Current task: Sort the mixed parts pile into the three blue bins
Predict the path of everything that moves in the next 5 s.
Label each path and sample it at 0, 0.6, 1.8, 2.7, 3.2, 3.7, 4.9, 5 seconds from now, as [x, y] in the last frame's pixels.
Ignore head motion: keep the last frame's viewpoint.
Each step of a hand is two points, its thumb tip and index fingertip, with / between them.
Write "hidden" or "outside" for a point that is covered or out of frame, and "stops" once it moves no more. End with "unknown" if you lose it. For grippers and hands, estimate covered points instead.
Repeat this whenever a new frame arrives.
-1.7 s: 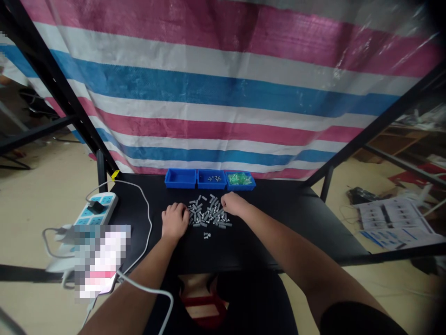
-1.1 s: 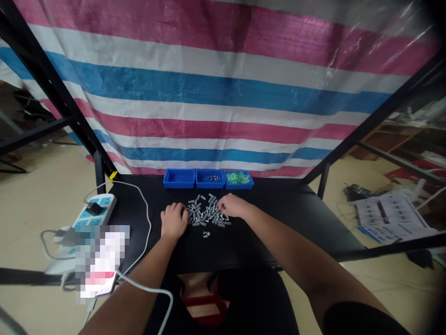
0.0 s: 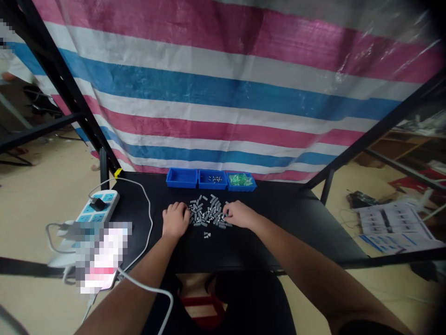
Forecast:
left hand: [187, 209]/[188, 210] [188, 209]/[188, 211] [188, 209]/[188, 211] [188, 209]/[188, 210] [187, 209]/[188, 211] [187, 212]/[186, 206] [207, 187]/[205, 188] [204, 184]/[201, 185]
right hand: [227, 219]/[224, 216] [222, 195]/[220, 194] [220, 209]/[217, 208] [215, 182]/[214, 179] [234, 202]/[232, 203] [234, 203]/[231, 201] [216, 206]/[216, 206] [216, 207]/[215, 208]

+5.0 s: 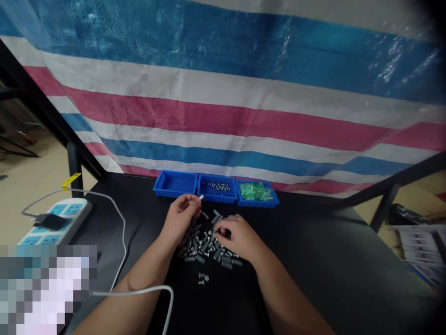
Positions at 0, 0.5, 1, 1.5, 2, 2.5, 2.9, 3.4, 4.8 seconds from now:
gray cylindrical spacer: [201, 197] [182, 191] [187, 187] [187, 187] [187, 187] [187, 187] [187, 187] [187, 187] hidden
left hand: [201, 200]/[198, 200] [181, 190]/[176, 191] [199, 212]/[200, 208] [200, 218]/[205, 212] [200, 212]/[202, 204] [184, 190]/[178, 180] [201, 209]/[204, 207] [203, 219]/[208, 214] [190, 192]/[190, 187]
right hand: [217, 234]/[216, 234] [222, 215]/[221, 204] [226, 222]/[216, 216] [211, 236]/[205, 234] [219, 219]/[217, 220] [223, 208]/[223, 195] [219, 224]/[213, 223] [207, 242]/[204, 236] [228, 206]/[227, 201]

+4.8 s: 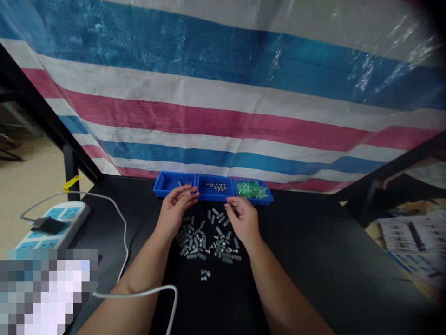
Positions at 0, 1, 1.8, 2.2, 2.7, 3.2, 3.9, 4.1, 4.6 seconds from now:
left hand: [191, 192]/[191, 187] [194, 213]/[197, 207] [188, 191]/[185, 190] [189, 194]/[190, 189] [203, 220]/[217, 220] [198, 216]/[207, 215] [185, 192]/[182, 190] [182, 190]/[176, 182] [195, 202]/[197, 199]
right hand: [227, 204]/[226, 199] [198, 241]/[193, 237] [220, 202]/[221, 197] [225, 207]/[221, 208] [224, 235]/[216, 237] [214, 238]/[211, 238] [223, 201]/[222, 198] [221, 200]/[223, 189] [227, 213]/[225, 215]

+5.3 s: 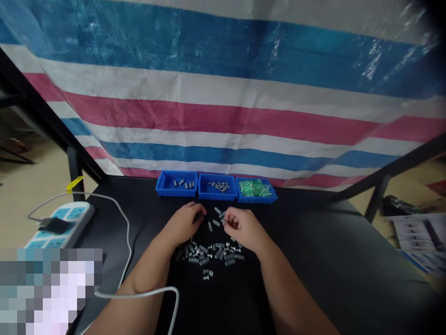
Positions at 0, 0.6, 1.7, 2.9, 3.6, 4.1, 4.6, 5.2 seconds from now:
gray cylindrical spacer: [210, 227] [210, 227] [210, 227] [208, 222] [203, 215] [205, 214] hidden hidden
gray cylindrical spacer: [202, 217] [185, 191] hidden hidden hidden hidden hidden hidden
left hand: [202, 217]/[207, 215] [188, 191]/[182, 191] [186, 196]/[185, 190] [210, 225]/[211, 221] [191, 191]/[189, 182] [206, 218]/[210, 210] [204, 206]/[204, 203] [186, 189]/[181, 185]
right hand: [225, 224]/[226, 225] [220, 201]/[221, 197] [225, 199]/[224, 192] [229, 229]/[225, 230] [226, 203]/[225, 193] [236, 241]/[232, 239] [230, 235]/[229, 237] [222, 204]/[222, 199]

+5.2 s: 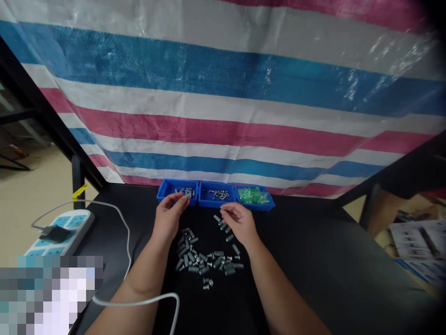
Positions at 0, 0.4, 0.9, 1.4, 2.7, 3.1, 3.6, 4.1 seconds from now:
small silver screw: hidden hidden [229, 258] [219, 245] hidden hidden hidden hidden
left hand: [187, 197]/[182, 193] [196, 203]/[196, 202] [212, 229]/[225, 223] [204, 215]/[207, 212] [200, 226]/[206, 219] [195, 232]/[199, 226] [195, 218]/[201, 215] [194, 211]/[196, 208]
right hand: [222, 212]/[221, 207] [227, 218]/[223, 218] [235, 262]/[230, 256] [227, 243]/[223, 248] [235, 257]/[237, 248] [235, 244]/[233, 240] [224, 226]/[223, 224] [218, 214]/[220, 214]

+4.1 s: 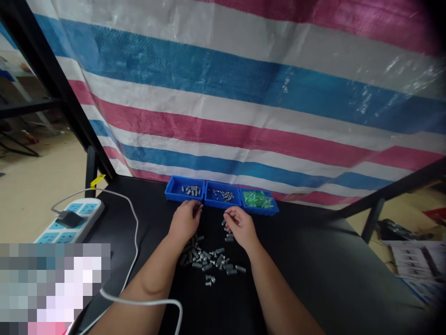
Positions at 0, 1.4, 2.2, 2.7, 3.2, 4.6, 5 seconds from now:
left hand: [200, 209]/[202, 207] [192, 227]/[200, 227] [202, 213]/[200, 211] [199, 198]/[197, 185] [212, 226]/[217, 220] [201, 205]/[197, 209] [193, 193]/[190, 193]
right hand: [224, 214]/[225, 214] [198, 234]/[196, 234] [212, 221]/[213, 224] [231, 205]/[234, 193] [225, 222]/[224, 224] [219, 217]/[218, 218] [229, 207]/[228, 198]

